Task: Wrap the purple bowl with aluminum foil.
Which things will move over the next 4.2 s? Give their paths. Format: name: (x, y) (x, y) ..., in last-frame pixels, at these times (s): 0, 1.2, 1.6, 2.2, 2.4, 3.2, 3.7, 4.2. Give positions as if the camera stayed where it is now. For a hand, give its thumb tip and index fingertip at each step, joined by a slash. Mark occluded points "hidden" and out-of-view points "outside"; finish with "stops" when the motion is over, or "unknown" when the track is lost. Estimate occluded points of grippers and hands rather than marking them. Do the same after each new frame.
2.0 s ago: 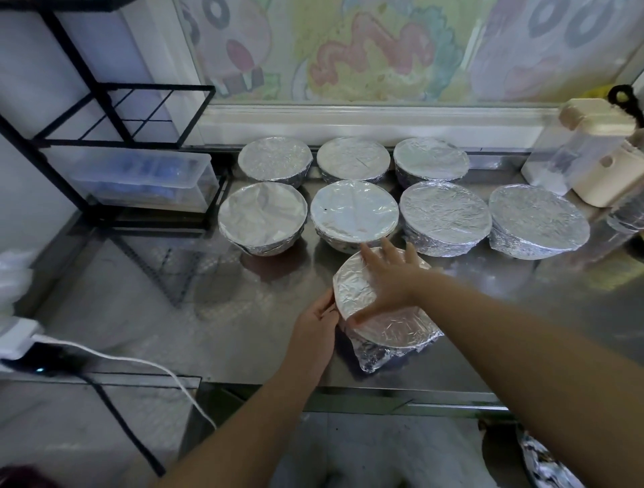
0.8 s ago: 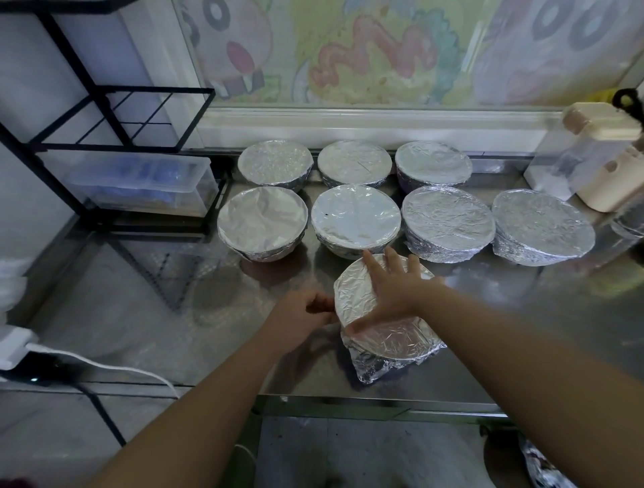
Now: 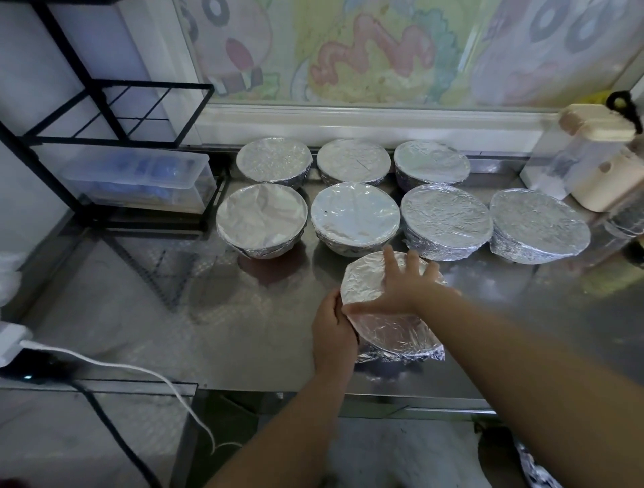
left hand: (345, 302)/(350, 288) (352, 337)/(348, 331) (358, 333)/(358, 328) (346, 330)/(349, 315) (347, 330)/(350, 314) (343, 314)/(335, 296) (345, 315)/(348, 299) (344, 309)/(344, 288)
right hand: (344, 310)/(384, 254) (347, 330)/(365, 251) (347, 328)/(367, 252) (345, 324)/(369, 251) (341, 326)/(367, 251) (336, 311)/(376, 250) (343, 313)/(370, 250) (338, 305)/(384, 251)

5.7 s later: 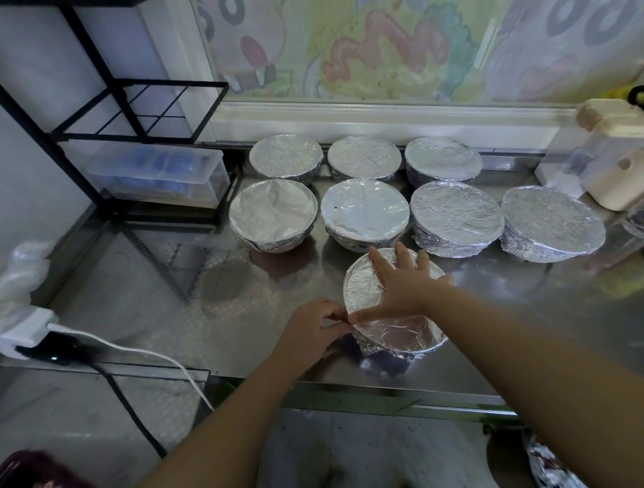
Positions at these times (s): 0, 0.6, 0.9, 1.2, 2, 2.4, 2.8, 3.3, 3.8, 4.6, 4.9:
left hand: (351, 329)/(350, 326) (351, 323)/(343, 314) (356, 322)/(346, 310) (352, 330)/(348, 308) (358, 272)/(373, 262) (328, 281)/(332, 270) (349, 330)/(355, 327) (353, 346)/(352, 326) (345, 332)/(348, 329) (339, 322)/(350, 313) (346, 306)/(364, 313)

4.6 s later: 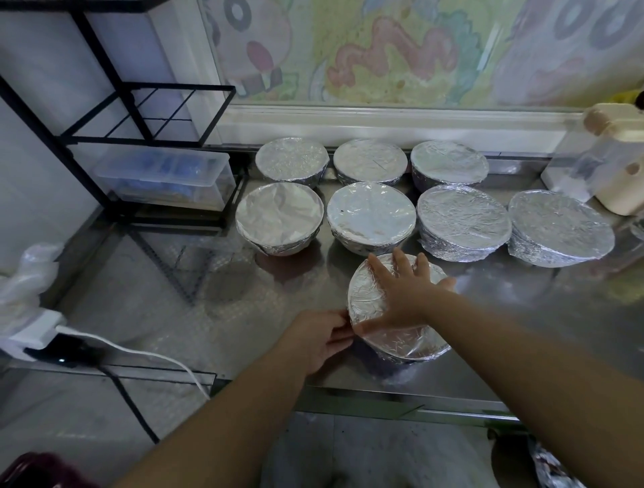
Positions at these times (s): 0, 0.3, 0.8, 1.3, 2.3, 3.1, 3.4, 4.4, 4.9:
left hand: (345, 326)/(357, 318) (353, 311)/(371, 318) (351, 297)/(368, 310) (360, 286)/(378, 296) (368, 271)/(384, 276) (346, 296)/(359, 288) (351, 299)/(362, 293) (330, 329)/(338, 321) (364, 355)/(357, 354)

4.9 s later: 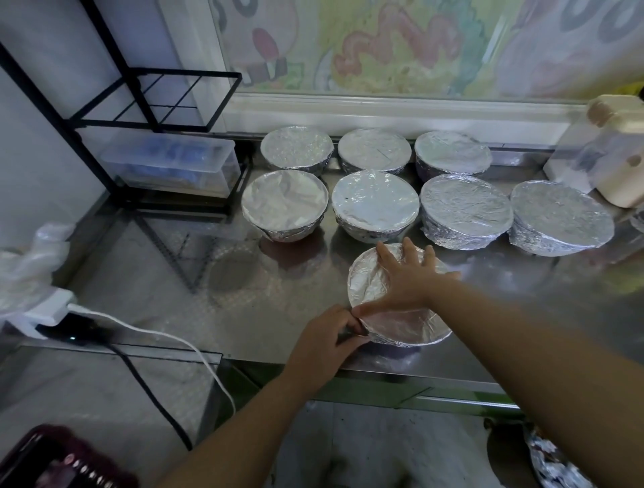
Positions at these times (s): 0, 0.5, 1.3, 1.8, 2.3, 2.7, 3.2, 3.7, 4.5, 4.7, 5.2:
foil-covered purple bowl: (402, 298) (401, 297) (399, 297) (399, 298) (398, 298) (399, 299) (401, 297) (401, 296) (407, 294) (426, 262) (554, 109)
left hand: (366, 336)/(360, 335) (359, 325)/(348, 327) (362, 324)/(352, 301) (359, 318)/(361, 294) (356, 300)/(366, 294) (356, 281)/(367, 288) (357, 279)/(371, 284) (363, 299)/(366, 265) (359, 295)/(372, 268) (378, 262)/(392, 234) (503, 118)/(511, 94)
right hand: (354, 316)/(376, 244) (352, 316)/(378, 245) (350, 313)/(379, 244) (348, 310)/(382, 243) (345, 310)/(381, 244) (347, 312)/(382, 243) (345, 306)/(384, 236) (398, 348)/(436, 292) (447, 294)/(437, 291) (470, 263)/(457, 259) (607, 97)/(598, 106)

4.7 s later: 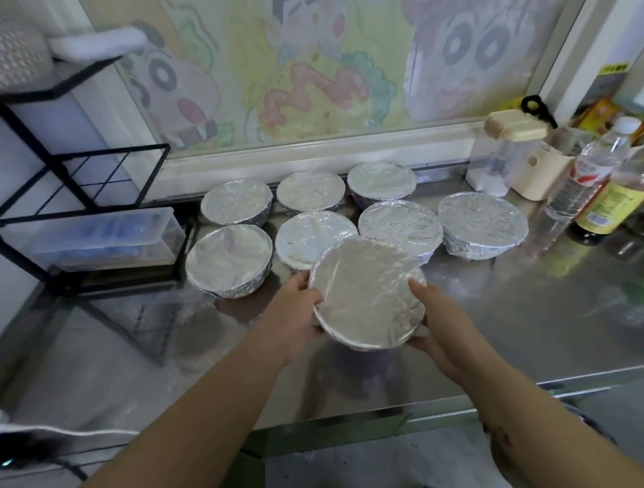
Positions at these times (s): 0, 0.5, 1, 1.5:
foil-covered purple bowl: (368, 294) (447, 136) (453, 156) (452, 180)
left hand: (323, 305)/(332, 274) (408, 151)/(409, 130) (435, 160)/(428, 152) (440, 173)/(416, 171)
right hand: (408, 286)/(398, 283) (485, 121)/(483, 127) (476, 148)/(479, 147) (475, 177)/(471, 186)

